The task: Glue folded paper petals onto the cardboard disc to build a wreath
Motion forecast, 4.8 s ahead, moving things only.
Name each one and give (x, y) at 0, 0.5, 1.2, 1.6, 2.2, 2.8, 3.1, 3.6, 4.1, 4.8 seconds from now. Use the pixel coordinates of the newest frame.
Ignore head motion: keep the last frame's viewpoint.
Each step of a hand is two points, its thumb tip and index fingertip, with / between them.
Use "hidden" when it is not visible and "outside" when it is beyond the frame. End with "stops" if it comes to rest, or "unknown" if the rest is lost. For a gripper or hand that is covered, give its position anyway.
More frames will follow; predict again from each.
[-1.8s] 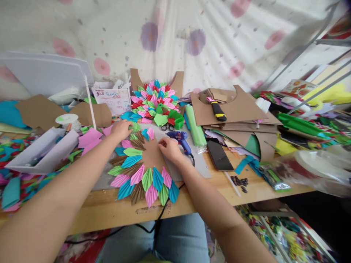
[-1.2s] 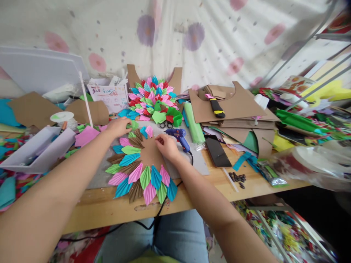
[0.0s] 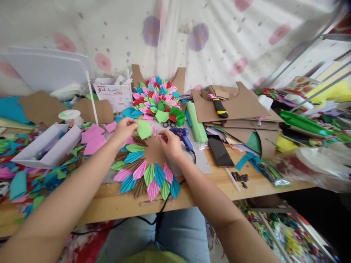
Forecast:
cardboard disc wreath with paper petals: (150, 159) (150, 159) (152, 159) (150, 160) (149, 159) (134, 159) stops
green paper petal: (144, 129) (155, 148) (157, 145) (157, 148) (158, 147) (157, 144) (157, 144) (157, 144) (155, 139) (158, 142)
left hand: (137, 124)/(136, 123) (149, 143)/(148, 141) (131, 142)/(136, 141) (127, 138)/(130, 137) (142, 147)/(146, 138) (127, 147)/(136, 135) (126, 139)/(133, 131) (113, 129)/(118, 123) (107, 129)/(109, 124) (97, 130)/(102, 125)
right hand: (161, 138)/(158, 135) (161, 146)/(160, 136) (165, 143)/(159, 133) (165, 145)/(158, 135) (165, 145)/(159, 135) (165, 143)/(159, 133) (165, 143)/(158, 134) (158, 148)/(153, 140) (154, 140)/(151, 135) (142, 121)/(144, 121)

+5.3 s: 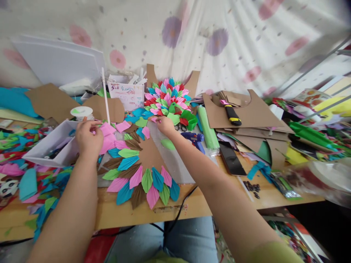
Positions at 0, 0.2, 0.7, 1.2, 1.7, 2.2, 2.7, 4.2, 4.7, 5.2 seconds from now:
green paper petal: (168, 144) (168, 144) (166, 142) (166, 143) (163, 131) stops
pink paper petal: (108, 131) (108, 131) (106, 135) (103, 131) (160, 144) (167, 152) (167, 151) (173, 148) stops
left hand: (98, 128)/(102, 124) (104, 138)/(104, 132) (101, 130)/(97, 125) (98, 118)/(94, 111) (158, 143)/(159, 128) (162, 149)/(163, 137) (161, 153)/(160, 149) (166, 149)/(167, 149) stops
right hand: (158, 122)/(155, 122) (160, 125)/(156, 124) (165, 142)/(159, 140) (172, 149)/(167, 144) (168, 140)/(161, 132) (176, 151)/(174, 147) (170, 154)/(169, 153) (175, 150)/(172, 149) stops

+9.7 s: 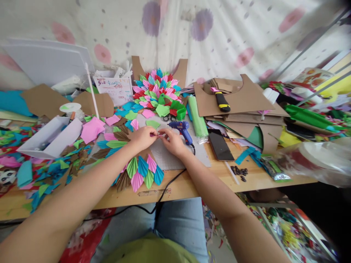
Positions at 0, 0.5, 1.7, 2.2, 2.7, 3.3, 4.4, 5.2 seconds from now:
pink paper petal: (160, 135) (157, 135) (151, 134) (154, 134) (155, 137) (153, 136) (151, 135) (152, 128)
left hand: (157, 136)/(157, 137) (156, 136)/(156, 136) (139, 130)/(137, 132) (155, 135)/(155, 135) (153, 137)/(153, 140) (149, 134)/(149, 137) (154, 132)/(149, 127) (154, 121)/(149, 122)
right hand: (162, 137)/(157, 134) (160, 136)/(160, 136) (160, 136)/(160, 137) (158, 136)/(158, 137) (158, 138)/(156, 141) (158, 136)/(158, 137) stops

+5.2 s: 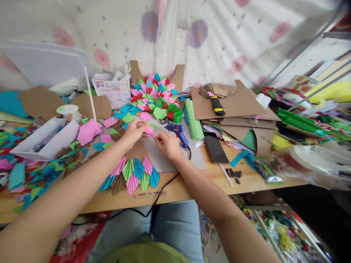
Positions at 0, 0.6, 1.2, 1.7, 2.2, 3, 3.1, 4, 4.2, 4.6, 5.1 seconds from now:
pink paper petal: (149, 131) (150, 129) (152, 128) (150, 129) (152, 131) (127, 136) (126, 136) (127, 138) (129, 137) (120, 133) (107, 136)
left hand: (151, 124)/(146, 125) (151, 130)/(147, 127) (151, 132)/(144, 124) (148, 132)/(141, 123) (124, 144)/(123, 135) (114, 132)/(117, 129) (113, 131)/(116, 128) (126, 139)/(133, 138) (128, 139)/(134, 139) (126, 135)/(126, 135) (117, 135)/(115, 137)
right hand: (156, 138)/(155, 140) (157, 136)/(159, 139) (158, 136)/(159, 139) (158, 137)/(159, 139) (159, 138)/(158, 139) (134, 141)/(134, 142) (132, 140)/(133, 141) (131, 141)/(132, 138) (134, 141)/(135, 139) (145, 140)/(146, 141) (176, 134)/(183, 130)

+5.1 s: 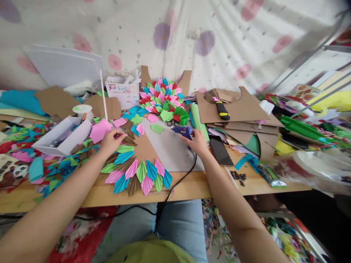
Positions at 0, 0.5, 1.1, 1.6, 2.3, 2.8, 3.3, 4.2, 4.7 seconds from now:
cardboard disc wreath with paper petals: (141, 156) (148, 152) stops
pink paper petal: (118, 134) (116, 132) (130, 133) (132, 134) (132, 135) (131, 135) (131, 135) (136, 135) (137, 134)
blue hot glue gun: (185, 133) (185, 126) (157, 133) (156, 133) (157, 133) (158, 132) (185, 129) (182, 132) (182, 132)
left hand: (127, 134)/(125, 136) (123, 129)/(122, 130) (136, 135)/(136, 135) (137, 135)/(137, 135) (138, 136)/(137, 137) (137, 136)/(136, 136) (137, 135)/(137, 136) (135, 136)/(138, 137) (133, 131)/(133, 130)
right hand: (183, 136)/(189, 132) (181, 131)/(183, 133) (154, 138)/(159, 138) (153, 138)/(159, 138) (153, 138)/(160, 138) (155, 137)/(160, 138) (180, 131)/(184, 135) (138, 137)/(141, 137) (145, 137)/(145, 139)

